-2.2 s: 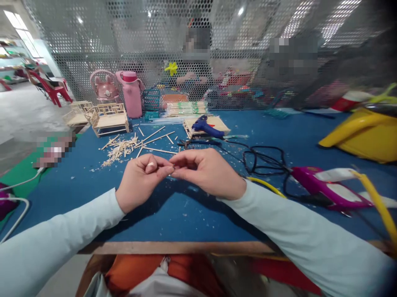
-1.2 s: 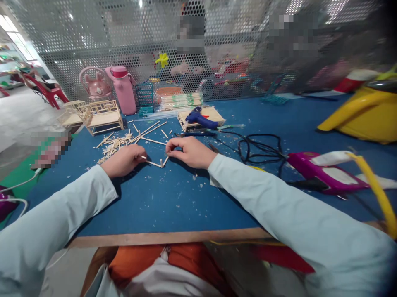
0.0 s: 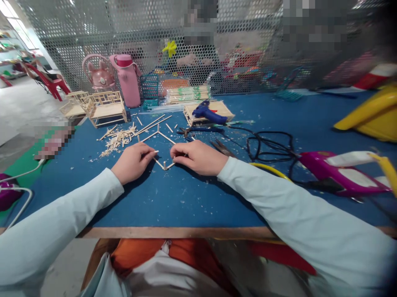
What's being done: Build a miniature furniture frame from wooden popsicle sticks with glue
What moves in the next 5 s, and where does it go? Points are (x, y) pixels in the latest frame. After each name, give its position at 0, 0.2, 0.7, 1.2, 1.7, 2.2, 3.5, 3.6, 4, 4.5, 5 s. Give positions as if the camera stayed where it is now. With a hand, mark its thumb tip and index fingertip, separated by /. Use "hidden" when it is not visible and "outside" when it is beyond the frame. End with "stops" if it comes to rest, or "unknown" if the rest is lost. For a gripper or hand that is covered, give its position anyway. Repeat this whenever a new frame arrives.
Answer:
left hand: (155, 152)/(156, 156) (155, 153)/(157, 155) (159, 165)/(161, 166) (162, 167)/(164, 167) (163, 167)/(165, 165) (163, 165)/(167, 157) (164, 165)/(165, 164) (164, 166)/(166, 163) (163, 168)/(163, 168) stops
right hand: (175, 159)/(174, 162) (173, 161)/(172, 163) (171, 163)/(170, 162) (170, 167)/(169, 163) (169, 167)/(165, 159) (170, 167)/(166, 166) (166, 167)/(166, 168) (167, 167)/(166, 168) stops

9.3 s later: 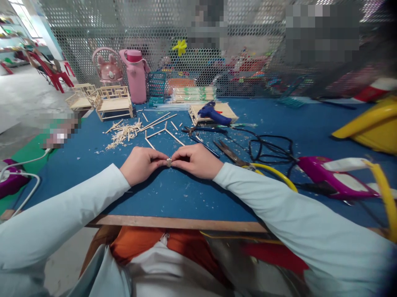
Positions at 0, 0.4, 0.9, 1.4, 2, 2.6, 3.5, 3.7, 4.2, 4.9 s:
rectangular wooden stick frame: (167, 148) (167, 148) (168, 147) (166, 144) (160, 155) (160, 155) (161, 153) (160, 153) (161, 152) (162, 148)
left hand: (168, 162)/(170, 161) (169, 162)/(170, 162) (160, 150)/(160, 144) (143, 140)/(147, 127) (137, 160)/(140, 157) (139, 177)/(152, 155) (145, 169)/(146, 173) (144, 168)/(145, 174) (143, 167)/(146, 172) (145, 165)/(148, 167)
right hand: (172, 164)/(170, 165) (171, 163)/(169, 164) (182, 149)/(181, 147) (188, 158)/(186, 159) (206, 128)/(203, 129) (206, 149)/(203, 148) (210, 138)/(207, 141) (210, 137)/(207, 141) (201, 139)/(201, 143) (202, 140)/(201, 144)

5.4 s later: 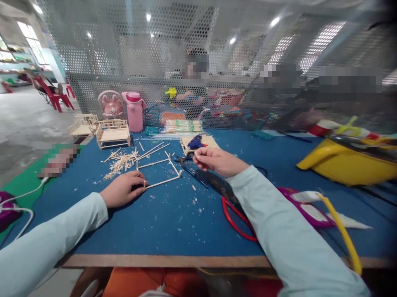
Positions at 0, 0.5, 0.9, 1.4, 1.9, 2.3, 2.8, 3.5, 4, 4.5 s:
short wooden peg: (197, 154) (152, 177) (150, 180) (146, 182) (148, 182) (148, 182) (147, 182) (148, 183) (159, 184) (160, 184)
left hand: (144, 189)/(148, 188) (141, 176)/(145, 172) (149, 181)/(150, 180) (145, 187)/(149, 171) (147, 184)/(149, 177) (149, 185)/(150, 178) (148, 186)/(149, 185) (147, 186)/(145, 189) (156, 188)/(156, 191) (160, 189)/(159, 190)
right hand: (193, 158)/(197, 161) (153, 178)/(154, 182) (149, 181)/(148, 183) (146, 186)/(145, 184) (147, 187)/(149, 187) (147, 186)/(147, 186) (149, 187)/(150, 188) (150, 187)/(148, 187) (162, 185)/(156, 184) (160, 187)/(160, 188)

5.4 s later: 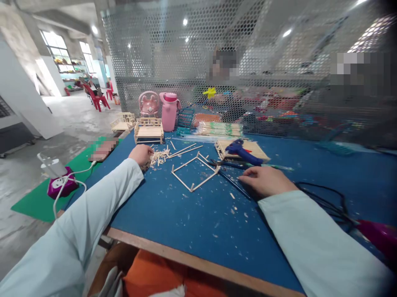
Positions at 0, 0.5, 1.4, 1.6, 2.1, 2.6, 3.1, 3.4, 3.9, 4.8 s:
thin wooden stick: hidden (149, 150) (205, 183) (202, 185) (192, 205) (190, 186) (189, 185) (188, 184) (196, 179) (204, 178)
left hand: (150, 154)/(153, 155) (147, 153)/(147, 156) (196, 186)/(198, 187) (191, 188)/(188, 177) (185, 191)/(182, 193) (184, 192)/(185, 192) (187, 192)/(186, 193) (187, 192)/(185, 193) (192, 185)/(196, 175) (215, 190)/(209, 190)
right hand: (238, 177)/(242, 181) (236, 176)/(239, 178) (201, 186)/(195, 184) (202, 182)/(197, 183) (193, 204)/(192, 206) (191, 186)/(190, 191) (190, 186)/(188, 193) (189, 189)/(186, 191) (194, 184)/(192, 188) (244, 189)/(237, 184)

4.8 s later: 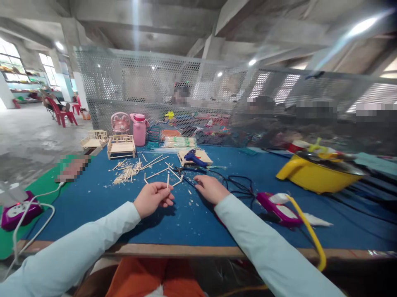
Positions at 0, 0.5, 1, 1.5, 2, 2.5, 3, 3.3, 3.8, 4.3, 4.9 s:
thin wooden stick: (168, 181) (170, 184) (175, 191) (176, 200) (174, 194) (160, 178) (169, 188) (162, 179) (174, 190) (172, 193) hidden
blue-handled cutting pliers: (187, 172) (187, 167) (203, 154) (222, 207) (211, 190) (185, 174) (192, 186) (203, 178) (182, 198) (181, 198) (185, 193)
left hand: (176, 188)/(173, 190) (170, 186)/(167, 196) (175, 198)/(174, 198) (172, 208)/(168, 207) (172, 197)/(171, 203) (169, 189)/(160, 195) (174, 201)/(166, 203) (165, 185)/(168, 192) (177, 193)/(175, 201) (177, 196)/(173, 205) (164, 189)/(160, 203)
right hand: (198, 186)/(194, 183) (193, 174)/(193, 176) (217, 169)/(211, 167) (224, 223)/(235, 221) (218, 196)/(227, 206) (191, 201)/(189, 197) (197, 226)/(180, 183) (204, 215)/(192, 176) (202, 218)/(180, 193) (197, 216)/(179, 196) (194, 208)/(189, 190)

